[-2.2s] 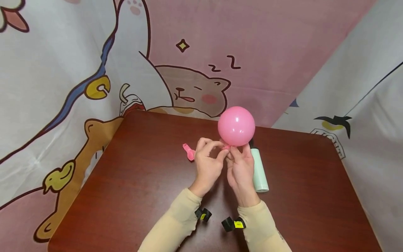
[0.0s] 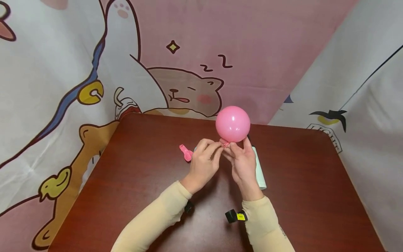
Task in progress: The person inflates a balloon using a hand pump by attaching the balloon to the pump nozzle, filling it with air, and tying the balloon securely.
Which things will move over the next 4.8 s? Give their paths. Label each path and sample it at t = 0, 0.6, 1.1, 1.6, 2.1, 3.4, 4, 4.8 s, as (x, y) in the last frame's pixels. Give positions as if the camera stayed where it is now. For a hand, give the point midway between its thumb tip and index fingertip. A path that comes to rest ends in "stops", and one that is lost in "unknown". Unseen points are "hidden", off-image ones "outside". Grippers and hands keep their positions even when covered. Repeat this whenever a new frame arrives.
pink balloon: (233, 124) (228, 127) (224, 129) (225, 128) (224, 127) (220, 132) (228, 126) (217, 128)
left hand: (229, 146) (227, 149) (221, 149) (220, 149) (225, 148) (219, 151) (220, 144) (216, 153)
right hand: (239, 135) (237, 137) (230, 139) (227, 143) (227, 143) (231, 146) (227, 147) (220, 152)

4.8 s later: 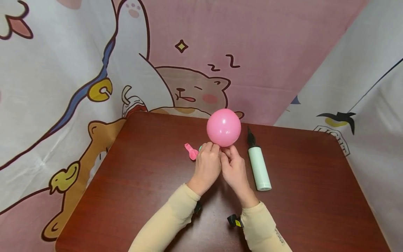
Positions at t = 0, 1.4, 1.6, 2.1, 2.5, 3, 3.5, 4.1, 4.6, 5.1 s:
pink balloon: (224, 127) (216, 128) (216, 137) (227, 146) (235, 157) (242, 158) (260, 153) (284, 150) (298, 147) (302, 148)
left hand: (222, 152) (207, 145) (211, 148) (215, 156) (220, 163) (224, 164) (213, 161) (199, 157) (190, 153) (187, 152)
right hand: (226, 151) (234, 152) (232, 153) (240, 152) (242, 158) (248, 159) (268, 155) (293, 151) (306, 149) (313, 148)

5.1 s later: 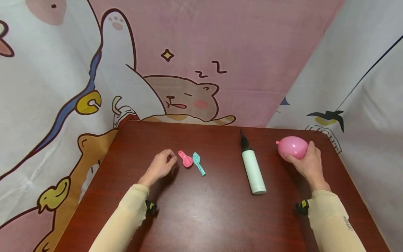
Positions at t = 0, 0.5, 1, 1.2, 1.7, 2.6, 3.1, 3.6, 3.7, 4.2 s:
pink balloon: (186, 160) (186, 160) (186, 160) (186, 160) (186, 160) (187, 152) (189, 151) (192, 151) stops
mint green hand pump: (253, 167) (253, 167) (253, 167) (253, 167) (250, 167) (233, 173) (228, 180) stops
left hand: (180, 159) (179, 158) (180, 152) (182, 151) (184, 153) (188, 148) (191, 146) (194, 146) stops
right hand: (304, 148) (299, 147) (271, 158) (263, 162) (255, 164) (240, 173) (232, 181) stops

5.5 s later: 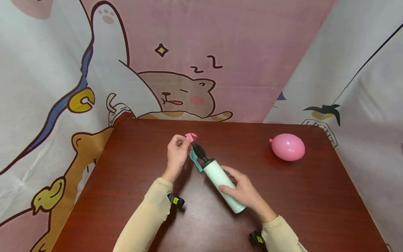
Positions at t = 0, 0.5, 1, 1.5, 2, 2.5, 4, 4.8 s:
mint green hand pump: (220, 181) (219, 181) (219, 183) (218, 185) (218, 184) (218, 184) (215, 186) (214, 186)
left hand: (193, 140) (200, 141) (201, 142) (201, 145) (201, 143) (201, 141) (197, 138) (200, 140)

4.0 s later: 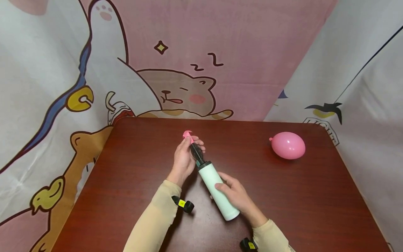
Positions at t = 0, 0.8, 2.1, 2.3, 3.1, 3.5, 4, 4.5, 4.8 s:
pink balloon: (188, 135) (188, 137) (177, 118) (179, 119) (174, 117) (160, 111) (165, 114) (166, 113) (153, 109)
mint green hand pump: (215, 185) (215, 186) (218, 178) (215, 173) (214, 172) (216, 179) (218, 176) (215, 172) (220, 175)
left hand: (197, 137) (201, 140) (192, 129) (194, 130) (192, 130) (180, 122) (185, 126) (185, 125) (175, 120)
right hand: (218, 179) (218, 179) (223, 178) (222, 174) (220, 173) (224, 179) (223, 175) (223, 173) (227, 175)

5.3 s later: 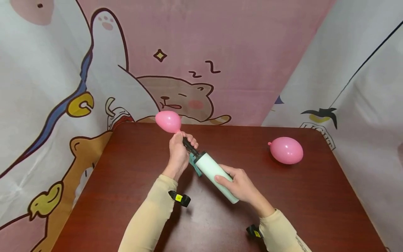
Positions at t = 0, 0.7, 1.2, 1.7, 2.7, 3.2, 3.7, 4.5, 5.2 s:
pink balloon: (169, 122) (169, 123) (152, 116) (161, 121) (157, 116) (169, 119) (147, 116) (147, 114) (143, 113)
mint green hand pump: (213, 174) (213, 175) (221, 183) (213, 179) (216, 179) (212, 173) (217, 181) (219, 180) (223, 182)
left hand: (186, 133) (189, 136) (174, 129) (180, 135) (181, 130) (189, 133) (172, 127) (174, 128) (168, 128)
right hand: (220, 173) (219, 174) (227, 183) (219, 179) (222, 179) (217, 172) (223, 180) (226, 180) (229, 181)

